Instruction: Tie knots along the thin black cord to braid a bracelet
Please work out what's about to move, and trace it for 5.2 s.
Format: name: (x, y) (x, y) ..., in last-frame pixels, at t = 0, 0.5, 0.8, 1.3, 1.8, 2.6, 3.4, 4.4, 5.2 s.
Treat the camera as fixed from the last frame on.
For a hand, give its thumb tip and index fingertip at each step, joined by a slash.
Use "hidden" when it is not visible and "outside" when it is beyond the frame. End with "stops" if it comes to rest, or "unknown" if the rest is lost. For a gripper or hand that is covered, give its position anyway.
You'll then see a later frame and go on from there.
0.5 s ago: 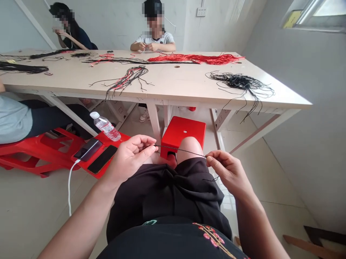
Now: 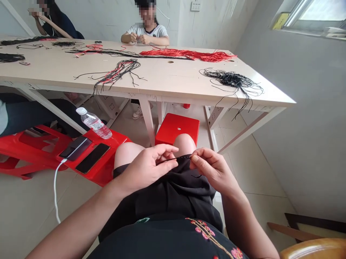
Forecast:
thin black braided cord: (183, 157) (185, 157) (186, 159) (190, 160) (187, 160) (188, 163) (191, 165) (188, 165) (191, 166)
left hand: (175, 162)/(177, 152) (183, 162)/(184, 163) (184, 163)/(187, 163) (186, 164)/(186, 166) (184, 161)/(186, 165) (187, 166)/(189, 167) (187, 164)/(189, 172) (187, 164)/(186, 169) (190, 165)/(192, 170)
right hand: (192, 156)/(192, 163) (189, 156)/(188, 164) (189, 157)/(189, 165) (198, 156)/(196, 164) (189, 164)/(186, 167) (193, 165)/(190, 167) (195, 163)/(194, 168) (192, 167)/(192, 167) (194, 166)/(192, 168)

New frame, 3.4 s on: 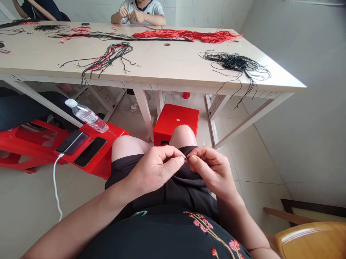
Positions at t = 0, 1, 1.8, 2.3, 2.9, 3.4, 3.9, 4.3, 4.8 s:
thin black braided cord: (187, 158) (183, 158) (186, 160) (183, 158) (186, 159) (183, 151) (185, 147) (180, 98) (170, 56)
left hand: (182, 158)/(184, 166) (182, 158)/(181, 163) (185, 159)/(186, 165) (185, 162)/(183, 159) (185, 163)/(184, 160) (177, 154)/(180, 143) (184, 145)/(191, 127) (161, 93)/(161, 97) (158, 51)/(155, 51)
right hand: (191, 157)/(189, 161) (187, 161)/(187, 160) (189, 159)/(188, 162) (187, 161)/(185, 162) (190, 162)/(187, 161) (190, 157)/(186, 155) (187, 150)/(185, 150) (204, 101)/(199, 102) (187, 59)/(186, 60)

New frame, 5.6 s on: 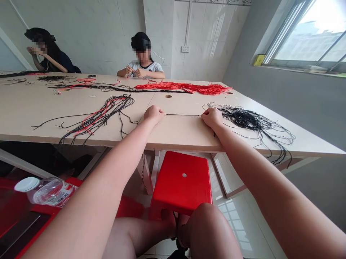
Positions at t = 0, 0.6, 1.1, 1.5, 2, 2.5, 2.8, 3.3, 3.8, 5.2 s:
thin black braided cord: (183, 114) (183, 114) (185, 114) outside hidden hidden hidden hidden hidden hidden
left hand: (165, 115)/(163, 116) (165, 115)/(162, 116) (162, 124)/(160, 122) outside unknown
right hand: (204, 116)/(202, 116) (204, 116)/(203, 116) (209, 123)/(207, 126) unknown

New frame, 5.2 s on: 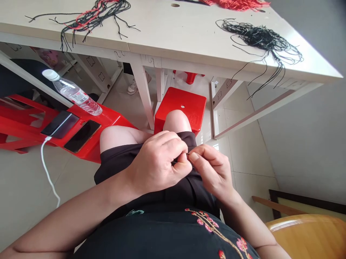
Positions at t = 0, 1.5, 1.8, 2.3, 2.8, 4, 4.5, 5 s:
thin black braided cord: (188, 153) (184, 147) (184, 147) (185, 148) (186, 149) (178, 140) (173, 139) (169, 140)
left hand: (181, 151)/(184, 159) (176, 151)/(181, 136) (179, 148)/(184, 137) (178, 147)/(183, 147) (181, 149)/(186, 151) (156, 132)/(161, 125) (137, 136)/(144, 123) (131, 136)/(136, 124)
right hand: (192, 153)/(192, 166) (193, 146)/(192, 154) (191, 148)/(191, 156) (190, 149)/(189, 154) (188, 148)/(188, 153) (199, 142)/(191, 141) (204, 142)/(200, 139) (204, 144)/(202, 140)

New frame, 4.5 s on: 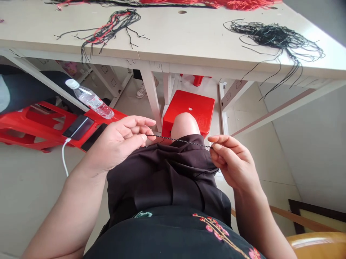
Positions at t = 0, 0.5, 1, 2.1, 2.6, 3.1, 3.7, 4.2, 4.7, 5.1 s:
thin black braided cord: (181, 141) (178, 142) (180, 144) (191, 156) (195, 159) (194, 151) (193, 150) (189, 147) (200, 137) (189, 135)
left hand: (147, 138)/(154, 126) (142, 138)/(147, 127) (153, 143)/(156, 130) (184, 159)/(189, 160) (189, 160)/(187, 168) (193, 152)/(191, 145) (194, 155)/(197, 151) (185, 147)/(184, 149) (174, 140)/(171, 141) (188, 134)/(183, 135)
right hand: (213, 145)/(209, 141) (214, 147)/(211, 142) (213, 149)/(210, 142) (192, 158)/(192, 162) (197, 158)/(201, 165) (198, 152)/(198, 154) (197, 149)/(198, 160) (197, 146)/(199, 153) (228, 138)/(228, 145) (197, 138)/(198, 127)

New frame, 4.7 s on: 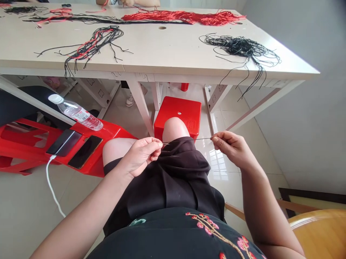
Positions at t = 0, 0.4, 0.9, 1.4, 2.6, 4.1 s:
thin black braided cord: (188, 140) (177, 139) (171, 107) (161, 102) (156, 102) (158, 107)
left hand: (164, 146)/(161, 147) (175, 138)/(172, 140) (123, 106)/(127, 106) (86, 99)/(91, 96) (88, 96)/(89, 91) (88, 100)/(91, 94)
right hand: (213, 139)/(215, 145) (184, 142)/(185, 131) (219, 107)/(218, 110) (218, 105)/(218, 107) (220, 104)/(219, 103) (218, 111)/(218, 110)

